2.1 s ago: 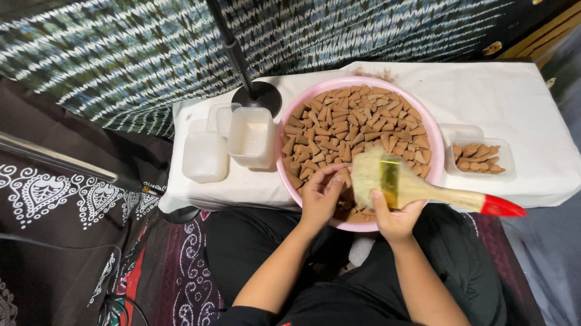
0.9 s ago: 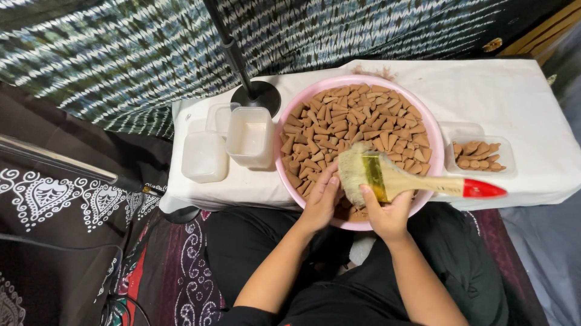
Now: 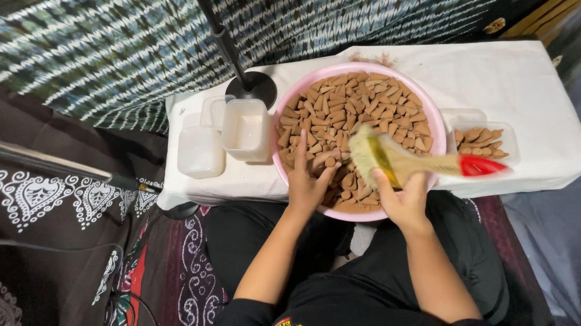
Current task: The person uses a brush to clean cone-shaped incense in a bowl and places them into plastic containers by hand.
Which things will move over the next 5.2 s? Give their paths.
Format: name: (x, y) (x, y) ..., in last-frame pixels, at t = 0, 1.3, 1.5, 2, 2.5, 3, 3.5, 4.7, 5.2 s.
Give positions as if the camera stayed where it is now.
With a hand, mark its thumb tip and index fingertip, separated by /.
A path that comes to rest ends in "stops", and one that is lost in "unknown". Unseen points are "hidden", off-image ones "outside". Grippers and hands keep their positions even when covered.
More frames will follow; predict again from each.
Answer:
wide wooden paintbrush with red tip: (410, 164) (393, 192) (416, 176) (406, 166) (402, 169) (416, 162) (417, 156) (428, 165) (418, 153)
brown incense cone: (330, 162) hidden hidden hidden hidden (346, 166) (345, 162) (356, 177) (349, 164)
left hand: (338, 164)/(302, 127) (329, 167)/(337, 156) (355, 180)/(356, 153) (338, 157)/(340, 146) (339, 151)/(336, 142) (352, 170)/(352, 159) (346, 169)/(340, 155) (363, 182)/(361, 168) (352, 166)/(354, 151)
right hand: (377, 173)/(393, 156) (358, 193)/(389, 169) (377, 180)/(420, 160) (371, 173)/(405, 150) (368, 178)/(400, 155) (379, 169)/(420, 149) (376, 161)/(418, 141) (391, 171)/(433, 153) (380, 163)/(421, 140)

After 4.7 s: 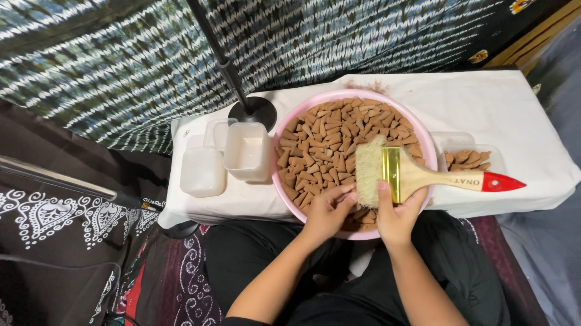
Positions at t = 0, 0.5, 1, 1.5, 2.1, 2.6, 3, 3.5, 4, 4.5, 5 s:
wide wooden paintbrush with red tip: (419, 177) (410, 165) (393, 173) (402, 164) (376, 206) stops
brown incense cone: (352, 189) (345, 176) hidden hidden (385, 178) (468, 155) (453, 155) hidden hidden hidden hidden
left hand: (359, 194)/(357, 181) (349, 179)/(350, 164) (325, 160)/(337, 148) (327, 171)/(325, 155) (383, 183)/(380, 169) (440, 162)/(440, 157) (435, 163)/(434, 150) (439, 161)/(433, 158) (438, 155)/(441, 154) (427, 171)/(432, 166) (326, 156)/(342, 148)
right hand: (385, 184)/(424, 166) (375, 175)/(412, 154) (366, 185)/(390, 160) (379, 167)/(386, 154) (386, 187)/(390, 168) (463, 162)/(475, 153) (457, 162)/(458, 153) (450, 169)/(452, 165) (482, 170)/(473, 159) (460, 173)/(454, 163) (384, 209)/(373, 182)

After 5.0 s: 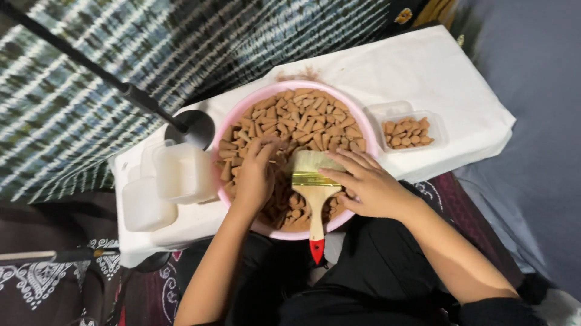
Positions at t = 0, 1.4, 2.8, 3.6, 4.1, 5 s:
wide wooden paintbrush with red tip: (316, 197) (398, 157) (341, 180) (341, 182) (336, 186) (336, 193)
brown incense cone: hidden (304, 144) (297, 191) hidden hidden hidden
left hand: (270, 157)/(284, 146) (301, 150)/(301, 141) (307, 197)/(297, 185) (305, 201)/(300, 181) (297, 196)/(294, 182) (293, 198)/(297, 190)
right hand: (340, 196)/(322, 172) (355, 163)/(386, 146) (322, 179)/(347, 154) (323, 183)/(346, 160) (317, 188)/(338, 163) (314, 195)/(339, 169)

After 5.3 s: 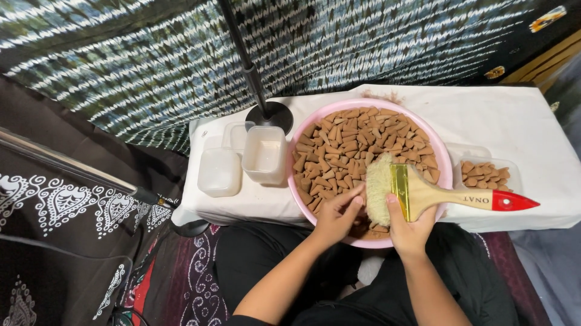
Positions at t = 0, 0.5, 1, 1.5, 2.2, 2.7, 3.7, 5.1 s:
wide wooden paintbrush with red tip: (428, 195) (432, 193) (423, 196) (429, 203) (418, 201) (419, 202) (416, 201) (423, 185)
brown incense cone: (362, 197) (362, 194) (346, 184) (362, 196) hidden hidden (351, 176) (354, 190)
left hand: (358, 197)/(362, 183) (367, 206)/(357, 175) (337, 185)/(343, 167) (367, 201)/(365, 186) (357, 199)/(358, 186) (357, 196)/(357, 179) (348, 186)/(344, 169) (356, 198)/(351, 171)
right hand: (392, 196)/(425, 178) (396, 194)/(429, 178) (385, 194)/(416, 179) (388, 200)/(423, 184) (378, 198)/(411, 183) (380, 199)/(410, 184) (380, 203)/(411, 187) (385, 189)/(413, 172)

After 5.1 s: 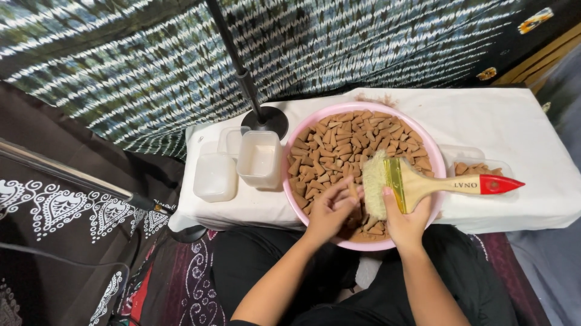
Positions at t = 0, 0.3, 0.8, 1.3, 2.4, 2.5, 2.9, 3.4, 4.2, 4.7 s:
wide wooden paintbrush with red tip: (421, 186) (419, 186) (411, 186) (419, 191) (420, 186) (425, 190) (420, 180) (417, 181) (413, 200) (415, 197)
brown incense cone: (353, 191) (364, 199) (350, 190) (362, 203) (361, 199) (361, 198) hidden hidden (346, 188) (352, 187)
left hand: (355, 199)/(350, 172) (365, 210)/(365, 184) (356, 195)/(351, 175) (367, 213)/(363, 193) (366, 210)/(367, 194) (355, 204)/(353, 179) (365, 209)/(370, 189) (356, 199)/(364, 184) (341, 186)/(346, 174) (361, 193)/(360, 182)
right hand: (384, 190)/(412, 173) (384, 191)/(413, 174) (375, 191)/(402, 173) (383, 195)/(412, 176) (386, 191)/(414, 173) (389, 193)/(419, 174) (383, 184)/(417, 165) (378, 186)/(408, 169) (378, 203)/(408, 184) (377, 198)/(405, 178)

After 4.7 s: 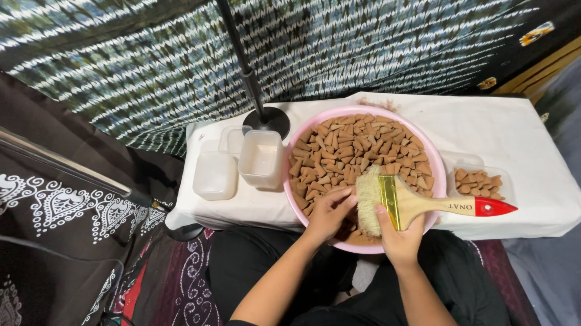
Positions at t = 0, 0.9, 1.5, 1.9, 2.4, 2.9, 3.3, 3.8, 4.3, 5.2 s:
wide wooden paintbrush with red tip: (416, 204) (414, 197) (426, 191) (417, 186) (421, 194) (436, 207) (426, 199) (406, 206) (434, 201) (431, 203)
brown incense cone: (353, 192) (357, 196) (360, 198) (359, 203) (356, 199) (348, 197) (349, 193) (350, 195) (351, 197) (358, 196)
left hand: (363, 198)/(361, 187) (355, 197)/(358, 185) (357, 203)/(358, 186) (366, 208)/(362, 190) (357, 202)/(359, 189) (338, 186)/(345, 188) (351, 200)/(349, 177) (347, 195)/(356, 181) (353, 201)/(360, 187) (356, 198)/(351, 177)
right hand: (378, 204)/(407, 185) (380, 198)/(411, 182) (387, 192)/(418, 176) (380, 190)/(411, 174) (383, 194)/(416, 178) (390, 204)/(426, 191) (386, 196)/(419, 183) (360, 198)/(389, 181) (395, 193)/(421, 183) (388, 205)/(414, 189)

